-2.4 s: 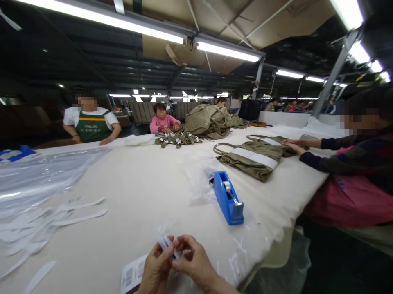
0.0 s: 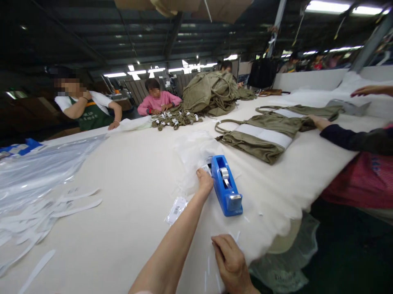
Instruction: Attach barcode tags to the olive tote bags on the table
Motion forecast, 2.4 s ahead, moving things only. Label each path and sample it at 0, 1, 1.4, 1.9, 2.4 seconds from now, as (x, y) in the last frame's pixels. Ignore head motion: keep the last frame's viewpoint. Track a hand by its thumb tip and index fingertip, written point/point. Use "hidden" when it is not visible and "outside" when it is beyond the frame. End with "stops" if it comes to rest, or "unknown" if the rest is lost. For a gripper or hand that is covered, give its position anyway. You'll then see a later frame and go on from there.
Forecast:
right hand: (220, 247)/(212, 240) (227, 282)/(229, 258) (218, 290)/(218, 270) (231, 277)/(226, 261) (267, 229)/(269, 233)

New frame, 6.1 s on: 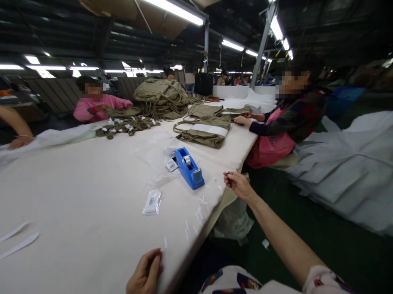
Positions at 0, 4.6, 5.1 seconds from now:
olive tote bag with white paper band: (206, 131) (232, 108) (184, 128)
right hand: (228, 176)/(225, 175) (245, 62)/(259, 70) unknown

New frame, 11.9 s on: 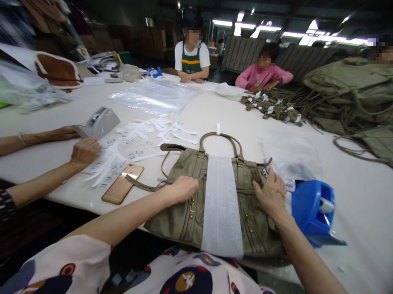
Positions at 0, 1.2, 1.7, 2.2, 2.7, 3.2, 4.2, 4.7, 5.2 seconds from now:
single white barcode tag: hidden hidden hidden hidden hidden hidden (158, 124) (185, 157) (178, 156)
left hand: (191, 185)/(194, 187) (197, 162)/(195, 153) (197, 163)/(195, 154) (197, 164)/(195, 154) (192, 156)/(193, 152) (172, 135)/(171, 133) (165, 113)/(161, 114) (195, 146)/(191, 147) (179, 145)/(177, 148)
right hand: (258, 179)/(268, 169) (207, 192)/(198, 184) unknown

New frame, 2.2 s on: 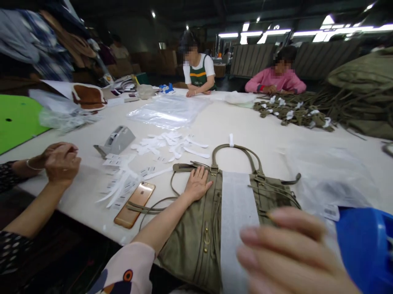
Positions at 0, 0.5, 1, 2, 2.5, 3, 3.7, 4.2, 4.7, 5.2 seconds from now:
single white barcode tag: hidden hidden hidden (169, 142) (197, 179) (190, 179) (124, 189) (98, 198) (88, 219) (152, 203)
left hand: (210, 182)/(207, 171) (205, 174)/(205, 168) (184, 149)/(182, 147) (176, 131)/(172, 132) (208, 167)/(204, 167) (191, 167)/(188, 168) (124, 170)/(123, 172) (90, 202)/(90, 205) (86, 217)/(87, 222) (157, 191)/(160, 193)

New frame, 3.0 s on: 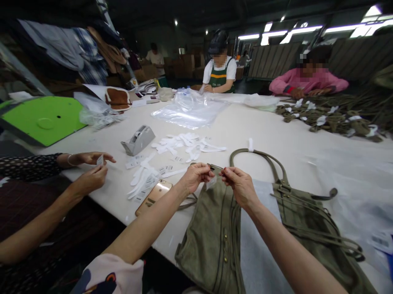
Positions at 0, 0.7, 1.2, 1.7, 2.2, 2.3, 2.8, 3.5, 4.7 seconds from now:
single white barcode tag: (211, 181) (147, 185) (125, 191) (117, 209) (175, 201) (191, 197) (248, 183) (242, 186) (243, 189)
left hand: (212, 169)/(208, 171) (149, 167)/(146, 168) (120, 194)/(119, 197) (115, 207)/(115, 212) (180, 191)/(181, 193) (191, 186)/(192, 185) (228, 174)/(229, 171) (227, 173)/(231, 172) (225, 173)/(227, 174)
right hand: (225, 170)/(223, 173) (200, 179)/(203, 178) (166, 168)/(166, 169) (160, 173)/(161, 176) (177, 180)/(181, 182) (201, 172)/(204, 175) (254, 183)/(253, 186) (245, 181)/(244, 184) (240, 179)/(242, 182)

